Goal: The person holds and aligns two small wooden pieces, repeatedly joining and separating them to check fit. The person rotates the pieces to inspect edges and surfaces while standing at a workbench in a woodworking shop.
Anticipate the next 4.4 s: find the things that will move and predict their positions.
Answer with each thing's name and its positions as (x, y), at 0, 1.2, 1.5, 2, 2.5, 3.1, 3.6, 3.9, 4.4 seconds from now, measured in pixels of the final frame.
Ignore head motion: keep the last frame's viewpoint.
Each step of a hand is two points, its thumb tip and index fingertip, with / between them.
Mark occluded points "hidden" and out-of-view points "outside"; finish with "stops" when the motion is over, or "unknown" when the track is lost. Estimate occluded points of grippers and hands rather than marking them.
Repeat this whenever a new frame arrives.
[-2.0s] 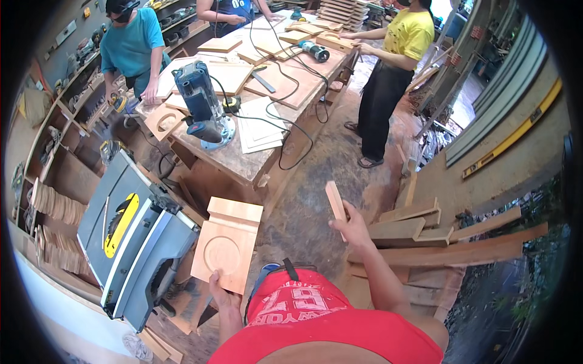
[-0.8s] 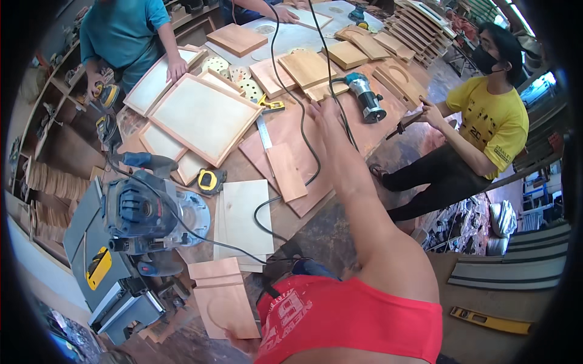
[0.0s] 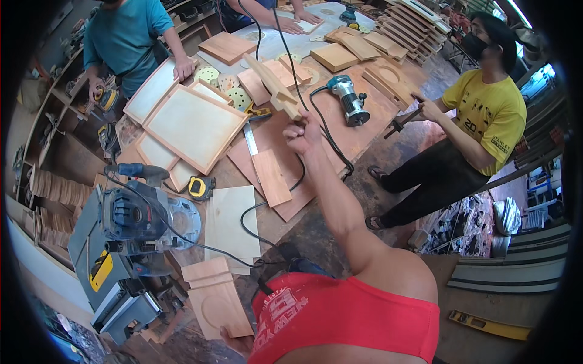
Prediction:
grooved wooden board with circular recess: (217, 298) (220, 301) (229, 292) (229, 285) (220, 286) (217, 277) (214, 285) (213, 282) (210, 279)
yellowish grooved wooden board: (274, 86) (247, 326) (261, 325) (268, 321) (258, 327) (248, 315) (246, 311) (245, 306) (243, 297)
left hand: (220, 329)/(222, 318) (215, 331)/(216, 314) (225, 321)/(224, 304) (230, 313)/(227, 294) (230, 311)/(232, 291) (232, 300)/(250, 292) (231, 307)/(249, 302) (233, 305)/(249, 300) (230, 305)/(234, 288)
right hand: (300, 110)/(294, 111) (276, 314)/(265, 298) (283, 310)/(271, 301) (287, 308)/(276, 301) (269, 315)/(265, 304) (250, 311)/(247, 310) (246, 307)/(246, 316) (246, 316)/(249, 325) (272, 287)/(274, 267)

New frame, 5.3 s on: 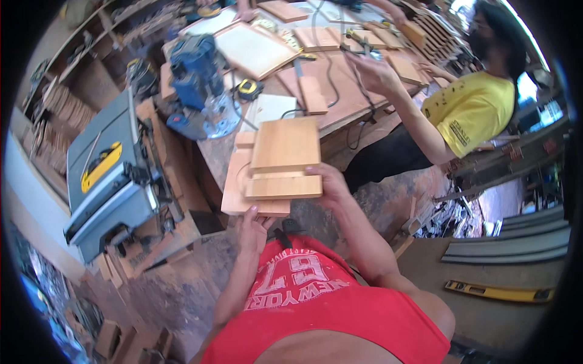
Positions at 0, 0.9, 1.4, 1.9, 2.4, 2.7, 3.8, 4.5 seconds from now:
grooved wooden board with circular recess: (240, 175) (227, 193) (219, 197) (254, 187) (246, 218) (230, 211) (267, 205) (266, 202)
yellowish grooved wooden board: (285, 158) (272, 184) (256, 175) (295, 171) (256, 176) (256, 179) (258, 163) (261, 161)
left hand: (255, 209)/(255, 200) (246, 227)/(250, 218) (236, 220)/(245, 213) (247, 222)/(243, 215) (236, 224)/(237, 215) (238, 224)/(237, 221) (249, 212)/(236, 202) (236, 204)/(226, 195)
right hand: (310, 170)/(302, 164) (296, 194)/(287, 189) (280, 184)/(272, 177) (297, 169)/(301, 165) (223, 195)/(234, 183) (257, 200)/(256, 174) (285, 185)/(292, 169) (292, 190)/(294, 164)

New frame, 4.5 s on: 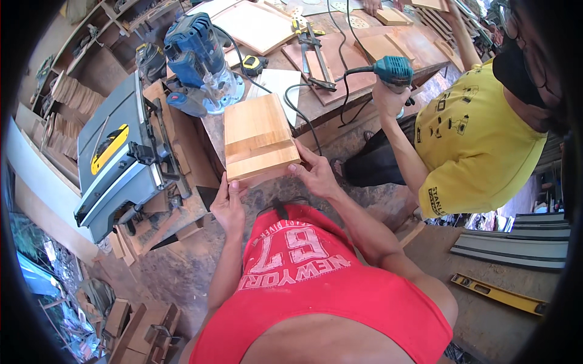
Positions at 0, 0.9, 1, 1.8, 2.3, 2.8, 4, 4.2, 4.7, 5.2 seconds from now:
grooved wooden board with circular recess: (264, 178) (261, 174) (260, 175) (262, 182) (257, 190) (227, 141) (287, 170) stops
yellowish grooved wooden board: (260, 136) (254, 135) (253, 137) (254, 137) (254, 141) (264, 148) (255, 140) (248, 147) (244, 154) (241, 160)
pinkish grooved wooden board: (326, 14) (326, 14) (326, 14) (326, 14) (326, 14) (326, 14) (326, 14) (326, 14) (282, 62) (284, 56)
left hand: (234, 180)/(225, 171) (233, 184)/(229, 176) (232, 184)/(228, 177) (231, 188)/(230, 184) (239, 183)/(243, 180) (230, 180)/(244, 174) (238, 187)/(243, 181) (238, 189)/(246, 182) (247, 201)/(245, 196) (248, 204)/(249, 198)
right hand: (291, 166)/(294, 139) (292, 162)/(294, 145) (293, 162)/(295, 146) (292, 167)/(293, 158) (264, 174)/(263, 152) (282, 162)/(280, 148) (276, 96)/(271, 105) (276, 94)/(270, 101) (279, 80)/(297, 80) (283, 55)/(288, 59)

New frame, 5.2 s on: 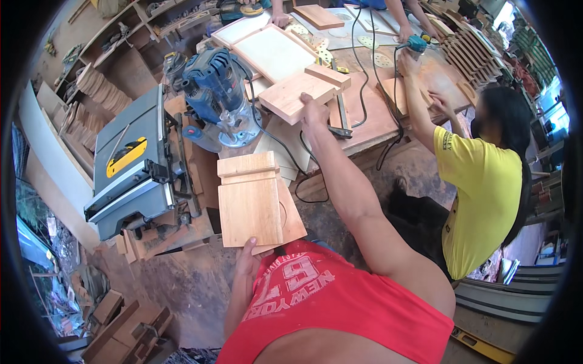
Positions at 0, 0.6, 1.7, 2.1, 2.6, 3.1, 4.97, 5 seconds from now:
grooved wooden board with circular recess: (289, 214) (299, 195) (278, 193) stops
yellowish grooved wooden board: (250, 199) (269, 170) (269, 148) stops
pinkish grooved wooden board: (304, 93) (347, 162) (330, 219) (295, 219) (202, 243) (194, 288) (213, 290) (212, 291)
left hand: (253, 238)/(255, 230) (259, 201)/(263, 198) (250, 208)/(252, 205) (259, 220)/(268, 204) (191, 227)/(202, 212) (185, 283)/(180, 267) (214, 301)/(221, 263) (213, 299)/(220, 263)
right hand: (303, 95)/(308, 98) (373, 180)/(355, 167) (357, 237)/(336, 218) (325, 243)/(321, 212) (236, 267)/(252, 241) (236, 277)/(241, 256) (253, 284)/(237, 259) (252, 284)/(235, 259)

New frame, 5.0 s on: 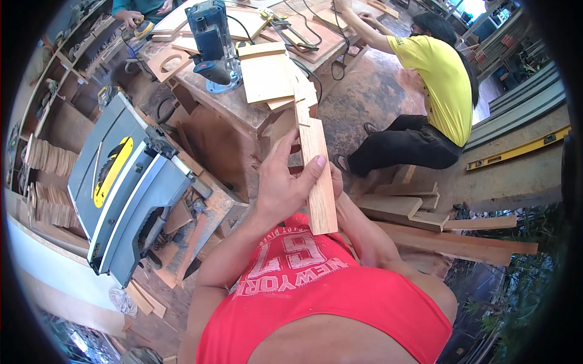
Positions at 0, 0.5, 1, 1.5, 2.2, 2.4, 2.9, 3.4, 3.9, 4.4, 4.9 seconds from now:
yellowish grooved wooden board: (268, 72) (268, 72) (268, 72) (268, 72) (263, 75) (262, 74) (277, 64) (271, 73) (262, 77) (259, 85) (301, 108)
pinkish grooved wooden board: (314, 155) (310, 155) (309, 154) (306, 160) (326, 172) (338, 171) (348, 148) (338, 144) (334, 144) (334, 140) (353, 151)
left hand: (323, 158)/(303, 129) (285, 118)/(301, 117) (281, 115)/(301, 123) (276, 125)/(290, 122) (237, 95)/(229, 100) (234, 87)/(229, 92) (248, 88)/(260, 99) (251, 107)/(261, 110) (248, 113)/(256, 114) (248, 116)/(258, 121) (263, 126)/(280, 132)
right hand: (324, 168)/(295, 156) (326, 165)/(296, 163) (321, 167)/(290, 171) (320, 168)/(291, 174) (346, 186)/(325, 183) (358, 183)/(338, 181) (370, 162)/(349, 159) (363, 157)/(339, 153) (359, 158)/(335, 155) (360, 154)/(335, 149) (365, 159)/(342, 159)

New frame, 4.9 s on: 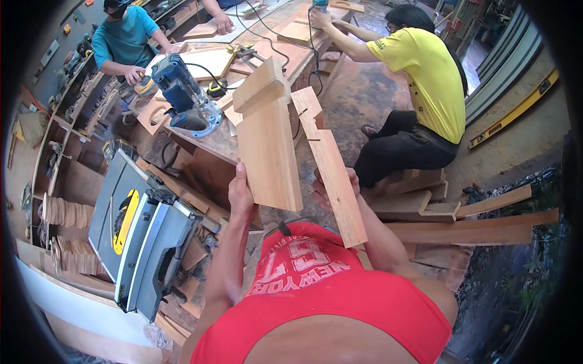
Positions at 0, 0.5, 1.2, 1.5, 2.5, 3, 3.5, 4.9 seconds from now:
yellowish grooved wooden board: (267, 138) (269, 141) (265, 143) (258, 143) (246, 172) (251, 177) hidden (265, 167)
pinkish grooved wooden board: (329, 167) (312, 165) (310, 158) (315, 156) (282, 161) (284, 165) (274, 182) (253, 211)
left hand: (237, 164)/(258, 164) (250, 171)/(271, 168) (248, 171)/(270, 169) (234, 171)/(253, 168) (250, 189)/(263, 192) (258, 206)/(270, 188) (251, 222)/(262, 209) (239, 248)/(240, 235)
right hand: (343, 171)/(319, 177) (338, 171)/(303, 170) (335, 166)/(306, 161) (343, 161)/(317, 153) (302, 155)/(297, 146) (311, 151)/(302, 149) (309, 173)/(305, 156) (286, 236)/(288, 196)

